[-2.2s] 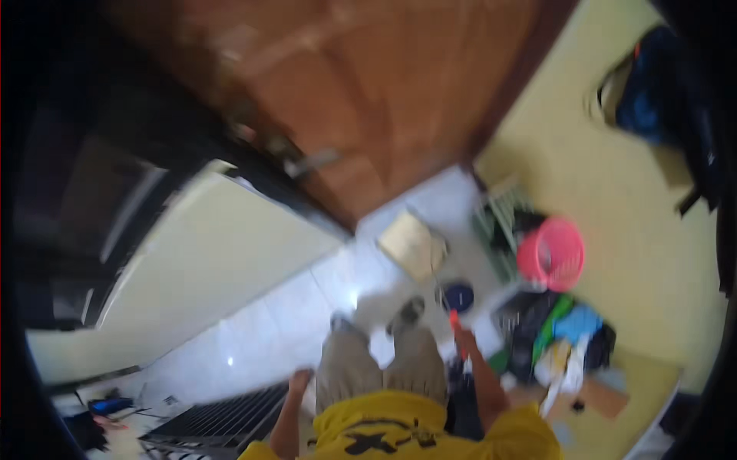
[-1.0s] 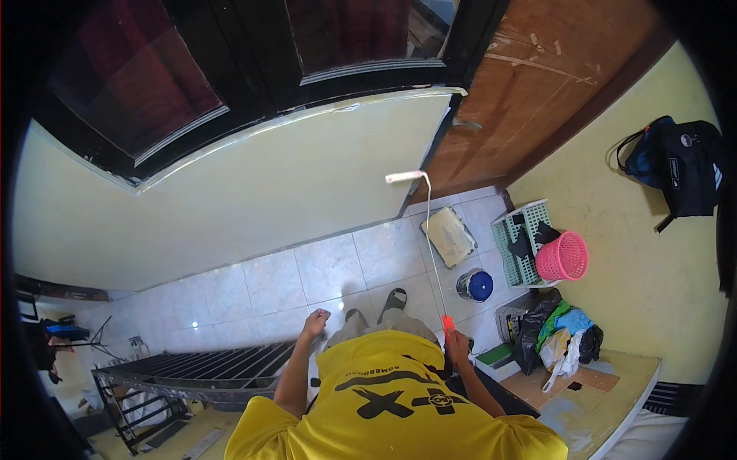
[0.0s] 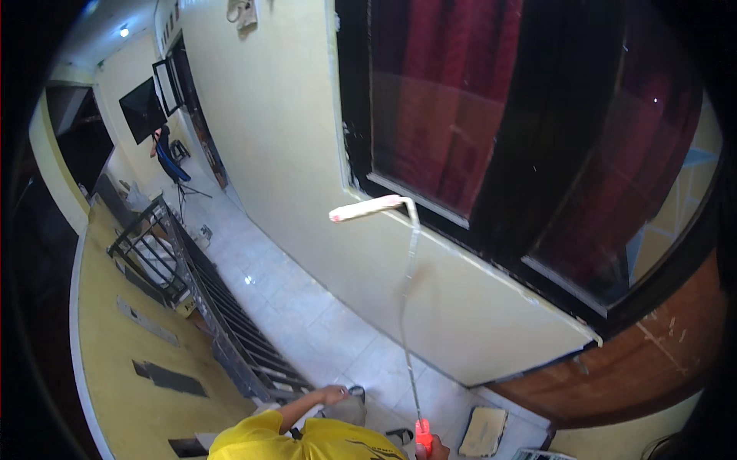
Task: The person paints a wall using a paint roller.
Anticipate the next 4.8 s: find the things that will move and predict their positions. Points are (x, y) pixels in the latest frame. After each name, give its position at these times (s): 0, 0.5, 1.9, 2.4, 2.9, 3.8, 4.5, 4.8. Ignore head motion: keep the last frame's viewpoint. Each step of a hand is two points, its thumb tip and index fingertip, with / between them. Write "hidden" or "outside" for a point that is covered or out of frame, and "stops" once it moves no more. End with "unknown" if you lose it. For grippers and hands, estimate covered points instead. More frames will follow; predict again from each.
paint roller with orange handle: (403, 305) (323, 152) (321, 12) (331, 83) (331, 136) (314, 142) (302, 92) (309, 108)
left hand: (348, 394)/(346, 395) (333, 251)/(354, 253) (311, 73)/(316, 88) (311, 155)/(313, 172) (305, 206)/(307, 217) (293, 192)/(294, 204) (276, 154)/(289, 164) (275, 188)/(286, 178)
right hand: (414, 445)/(417, 435) (341, 290)/(352, 281) (309, 125)/(328, 107) (323, 250)/(343, 233) (330, 320)/(339, 317) (362, 335)/(365, 340) (405, 340)/(404, 344) (387, 361)/(386, 367)

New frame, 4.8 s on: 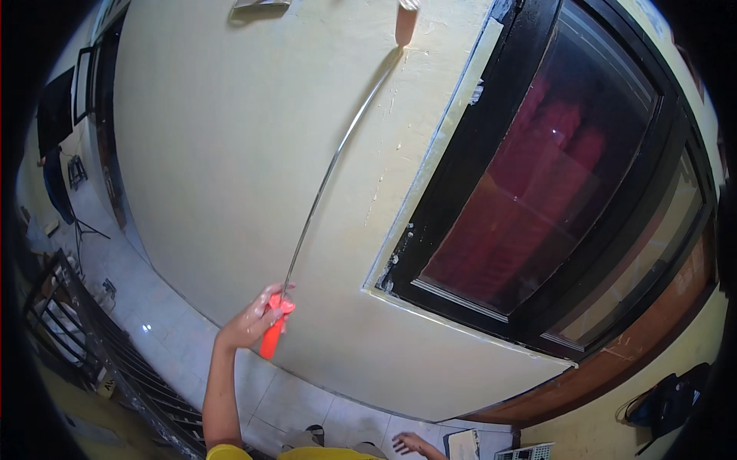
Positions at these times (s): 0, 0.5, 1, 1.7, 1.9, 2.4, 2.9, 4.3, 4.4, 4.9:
paint roller with orange handle: (327, 176) (309, 204) (298, 290) (312, 224) (293, 297) (339, 203) (304, 329) (333, 190) (317, 246) (269, 167)
left hand: (280, 307)/(285, 285) (273, 324)/(275, 309) (269, 380)/(263, 376) (295, 339)/(295, 337) (279, 385)/(282, 382) (301, 315)/(296, 332) (281, 399)/(276, 410) (306, 297)/(302, 316) (288, 336)/(285, 351) (261, 268)/(263, 295)
right hand: (395, 436)/(392, 440) (387, 447)/(385, 449) (387, 457)/(389, 459) (402, 451)/(400, 456) (393, 459)/outside (379, 426)/(376, 429) (397, 430)/(394, 434) (387, 451)/(385, 453) (381, 452)/(379, 455) (401, 447)/(400, 450)

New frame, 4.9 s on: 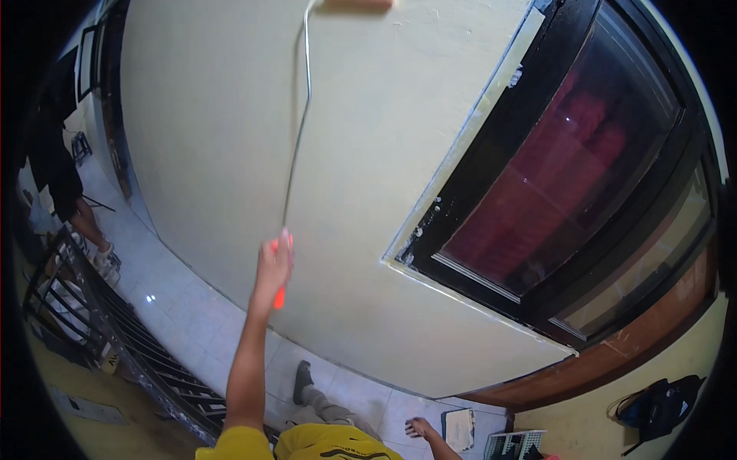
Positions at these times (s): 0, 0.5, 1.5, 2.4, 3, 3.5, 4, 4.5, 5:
paint roller with orange handle: (299, 132) (323, 202) (323, 169) (350, 182) (296, 296) (341, 125) (314, 216) (366, 178) (353, 219)
left hand: (287, 235)/(287, 263) (300, 280)/(299, 301) (281, 268)/(277, 284) (307, 284)/(297, 296) (282, 357)/(282, 370) (312, 215)/(307, 238) (281, 299)/(278, 310) (316, 272)/(307, 277) (309, 308)/(299, 311)
right hand: (406, 422)/(404, 426) (402, 441)/(398, 444) (429, 416)/(426, 419) (422, 408)/(420, 411) (409, 439)/(402, 442) (406, 404)/(403, 405) (411, 433)/(410, 437) (399, 408)/(396, 410) (414, 441)/(411, 443)

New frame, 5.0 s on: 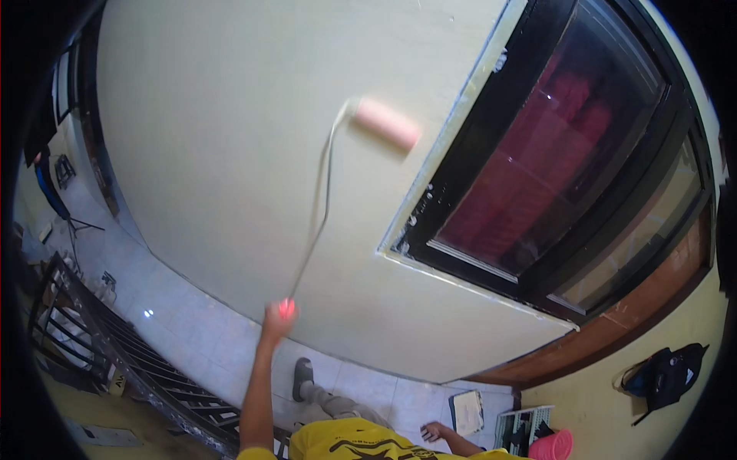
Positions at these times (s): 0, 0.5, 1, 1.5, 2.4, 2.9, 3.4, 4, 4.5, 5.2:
paint roller with orange handle: (326, 216) (335, 235) (308, 232) (319, 282) (271, 251) (259, 243) (296, 183) (300, 321) (330, 161) (322, 204)
left hand: (295, 311)/(285, 315) (310, 319)/(301, 323) (272, 306)/(264, 308) (313, 353)/(308, 359) (275, 334)/(271, 337) (266, 329)/(259, 326) (281, 279)/(279, 287) (293, 384)/(290, 384) (281, 265)/(271, 274) (315, 299)/(314, 307)
right hand: (418, 426)/(415, 429) (391, 418)/(389, 421) (427, 422)/(421, 423) (378, 385)/(375, 385) (272, 288)/(267, 305) (262, 277)/(258, 295) (292, 223)/(283, 246) (299, 342)/(292, 355) (318, 197)/(298, 216) (326, 247)/(319, 266)

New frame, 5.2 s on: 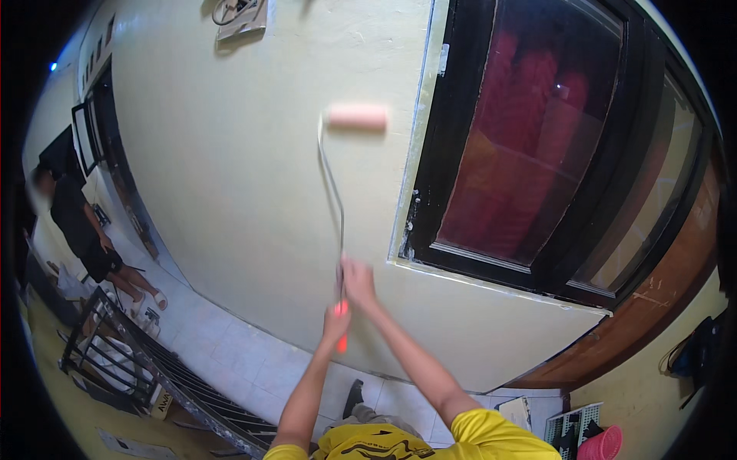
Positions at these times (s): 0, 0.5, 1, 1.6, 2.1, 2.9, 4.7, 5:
paint roller with orange handle: (342, 221) (346, 264) (354, 93) (411, 91) (427, 16) (372, 153) (264, 244) (208, 205)
left hand: (348, 309)/(347, 317) (346, 339)/(345, 341) (335, 204)/(329, 215) (371, 246)/(371, 247) (410, 86)/(418, 119) (357, 277)/(369, 293) (249, 332)/(249, 330) (231, 311)/(233, 313)
right hand: (346, 257)/(342, 275) (346, 298)/(343, 313) (350, 111)/(339, 141) (399, 129)/(389, 151) outside (367, 187)/(367, 200) (238, 278)/(237, 274) (204, 240)/(206, 244)

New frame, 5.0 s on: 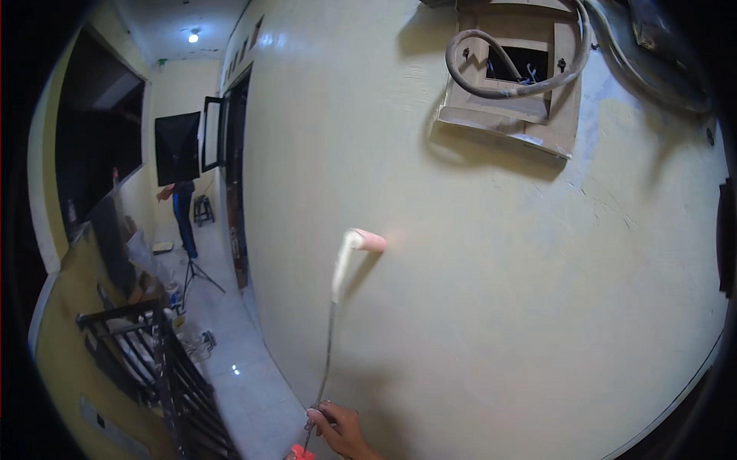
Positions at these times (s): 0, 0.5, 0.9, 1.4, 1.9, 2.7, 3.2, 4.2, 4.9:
paint roller with orange handle: (329, 345) (363, 217) (390, 169) (375, 154) (373, 109) (372, 296) (353, 293) (336, 335) (320, 351)
left hand: outside (311, 359)/(322, 369) (312, 307)/(317, 326) (322, 286)/(327, 307) (340, 235)/(344, 257) (260, 351)/(268, 366) (282, 273)/(311, 297) (313, 316)/(304, 330) (303, 336)/(294, 347)
right hand: (312, 413)/(312, 414) (327, 270)/(326, 270) (349, 193)/(350, 199) (352, 164)/(353, 180) (366, 100)/(373, 120) (246, 353)/(268, 359) (237, 354)/(239, 357) (276, 396)/(266, 400) (272, 395)/(261, 402)

